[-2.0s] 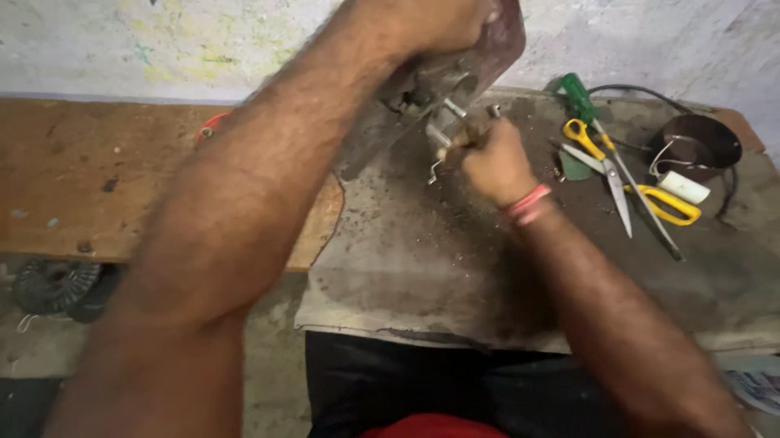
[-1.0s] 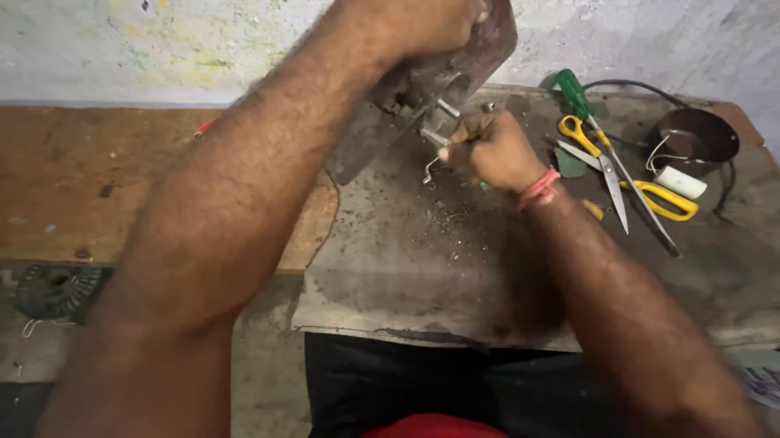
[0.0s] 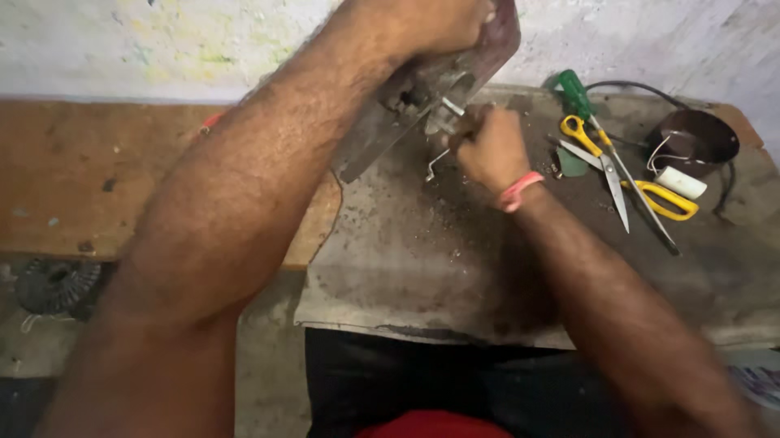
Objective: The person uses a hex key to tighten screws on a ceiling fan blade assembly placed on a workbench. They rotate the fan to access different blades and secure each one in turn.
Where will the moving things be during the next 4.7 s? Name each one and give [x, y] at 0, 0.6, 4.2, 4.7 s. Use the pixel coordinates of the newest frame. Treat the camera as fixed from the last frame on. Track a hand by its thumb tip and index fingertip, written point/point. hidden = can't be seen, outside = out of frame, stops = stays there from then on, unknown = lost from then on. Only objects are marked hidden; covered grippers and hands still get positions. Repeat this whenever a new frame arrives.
yellow-handled scissors: [473, 136] [523, 164] [489, 179] [522, 163]
left hand: [487, 9]/[476, 4] [481, 11]/[470, 11] [483, 22]/[476, 18] [488, 28]/[477, 22]

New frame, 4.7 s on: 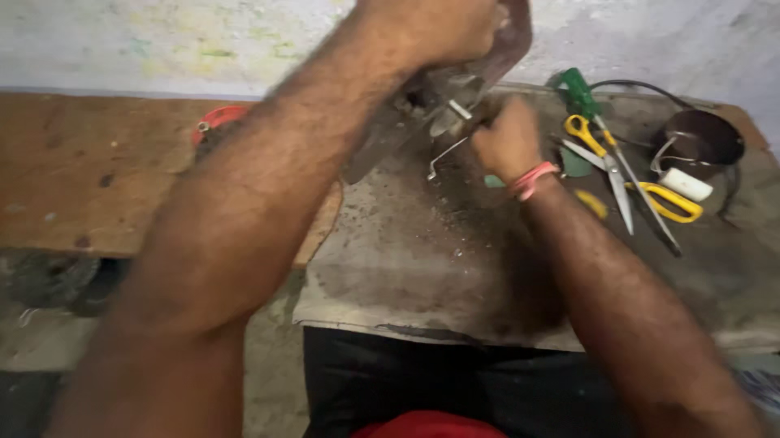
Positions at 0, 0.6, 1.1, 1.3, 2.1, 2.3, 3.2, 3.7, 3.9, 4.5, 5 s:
brown metal fan blade assembly: [433, 83] [423, 71] [387, 76] [411, 74] [406, 93] stops
yellow-handled scissors: [530, 161] [565, 161] [562, 187] [583, 184] [576, 188] [579, 188] [588, 177] [582, 172] [584, 174] [577, 173] [577, 173]
left hand: [500, 21]/[489, 16] outside/[463, 4] outside outside [460, 113]/[460, 91] [502, 172]/[500, 143] [504, 123]/[495, 131] [478, 107]/[468, 119] [493, 110]/[470, 131] [490, 132]/[484, 135] [362, 101]/[385, 88]
right hand: [470, 121]/[477, 113] [488, 143]/[502, 137] [489, 161]/[510, 161] [497, 157]/[527, 154] [501, 159]/[524, 161] [499, 171]/[522, 159] [524, 152]/[543, 145] [523, 149]/[543, 152] [524, 151]/[542, 149] [505, 154]/[531, 154] [507, 155]/[539, 163]

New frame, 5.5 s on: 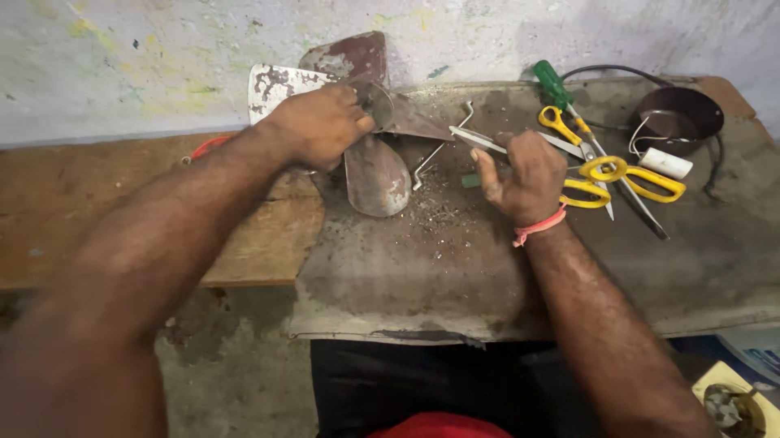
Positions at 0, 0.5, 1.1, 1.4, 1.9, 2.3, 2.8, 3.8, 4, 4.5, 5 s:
brown metal fan blade assembly: [368, 114] [353, 93] [380, 115] [408, 111] [408, 119] [400, 121] [406, 119] [409, 118] [414, 117] [409, 116] [408, 120]
yellow-handled scissors: [546, 165] [550, 156] [538, 154] [531, 157] [535, 165] [542, 185] [538, 204] [544, 174] [545, 187] [547, 176] [535, 195]
left hand: [340, 141]/[351, 127] [307, 58]/[325, 72] [349, 74]/[390, 82] [328, 91]/[363, 97] [405, 179]/[409, 186] [428, 161]/[443, 157] [436, 166]/[445, 162] [440, 168]/[446, 164] [441, 169]/[448, 162] [439, 169]/[446, 161] [434, 167]/[444, 161]
right hand: [475, 151]/[496, 142] [486, 139]/[506, 132] [474, 141]/[501, 143] [469, 151]/[498, 153] [471, 150]/[485, 135] [495, 174]/[484, 163] [475, 180]/[477, 173] [484, 163]/[479, 152] [485, 161]/[482, 155] [486, 164]/[484, 156] [478, 187]/[480, 180]

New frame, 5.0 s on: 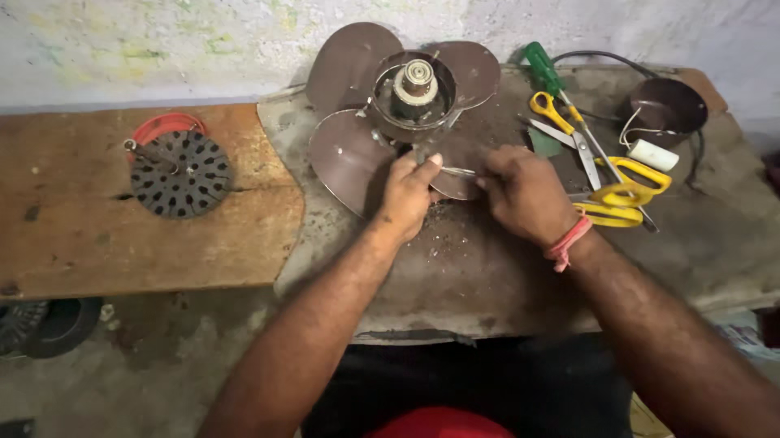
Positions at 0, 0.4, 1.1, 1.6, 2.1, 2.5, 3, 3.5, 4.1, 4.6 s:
brown metal fan blade assembly: [411, 106] [414, 107] [418, 103] [422, 108] [419, 101] [420, 108] [423, 105] [421, 107] [426, 112] [426, 112]
yellow-handled scissors: [551, 195] [537, 160] [515, 147] [545, 178] [542, 170] [545, 178] [538, 168] [555, 183] [512, 164] [381, 170]
left hand: [437, 160]/[447, 153] [429, 152]/[449, 154] [417, 143]/[446, 153] [423, 148]/[439, 152] [423, 150]/[440, 156] [422, 149]/[438, 157] [426, 151]/[438, 161] [425, 150]/[445, 155] [487, 195]/[495, 142] [432, 176]/[429, 154]
right hand: [488, 184]/[491, 177] [481, 175]/[486, 171] [462, 170]/[457, 162] [490, 196]/[475, 194] [489, 196]/[479, 194] [487, 201]/[478, 195] [490, 200]/[478, 195] [508, 205]/[513, 202] [576, 56]/[569, 45] [503, 133]/[510, 137]

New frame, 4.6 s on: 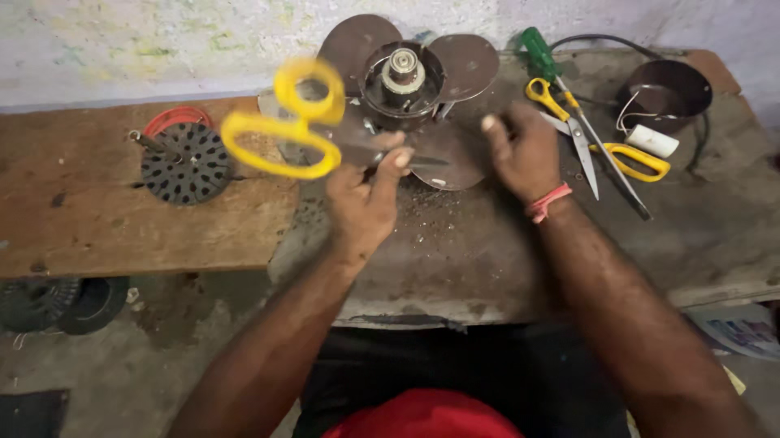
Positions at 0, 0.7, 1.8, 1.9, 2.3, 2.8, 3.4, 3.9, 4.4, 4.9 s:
yellow-handled scissors: [356, 150] [361, 161] [366, 175] [391, 195] [406, 222] [391, 230] [419, 238] [403, 215] [392, 217] [386, 204]
left hand: [405, 155]/[402, 133] [400, 150]/[402, 136] [407, 161]/[410, 142] [411, 170]/[414, 153] [415, 198]/[421, 188] [406, 199]/[409, 176] [435, 212]/[434, 198] [420, 204]/[423, 186] [416, 198]/[417, 186] [411, 189]/[409, 180]
right hand: [482, 113]/[493, 117] [473, 131]/[488, 133] [469, 135]/[483, 133] stops

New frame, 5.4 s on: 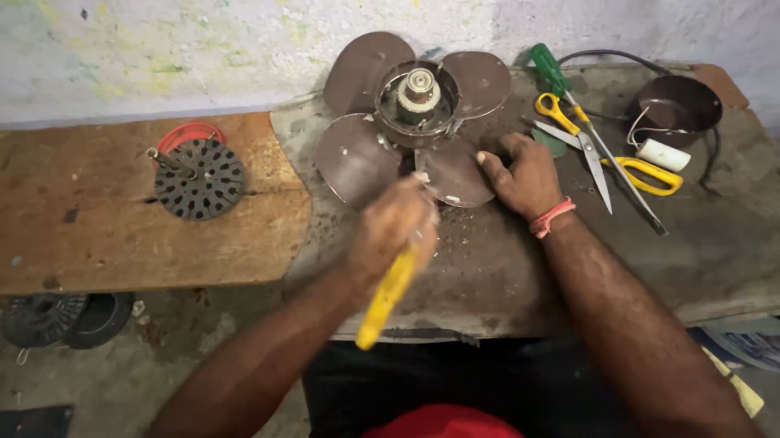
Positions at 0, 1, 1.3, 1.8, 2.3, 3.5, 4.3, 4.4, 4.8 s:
yellow-handled scissors: [411, 243] [596, 166] [565, 155] [550, 134] [553, 133] [534, 137] [533, 153] [543, 148] [546, 144]
left hand: [432, 221]/[431, 208] [458, 152]/[439, 134] [433, 173]/[431, 176] [438, 170]/[448, 166] stops
right hand: [486, 161]/[496, 153] [511, 155]/[518, 149] [497, 150]/[493, 144] [488, 135]/[488, 130] [484, 133]/[485, 127] [478, 135]/[480, 129] [473, 148]/[469, 148] [481, 141]/[478, 141] [479, 137]/[477, 140]

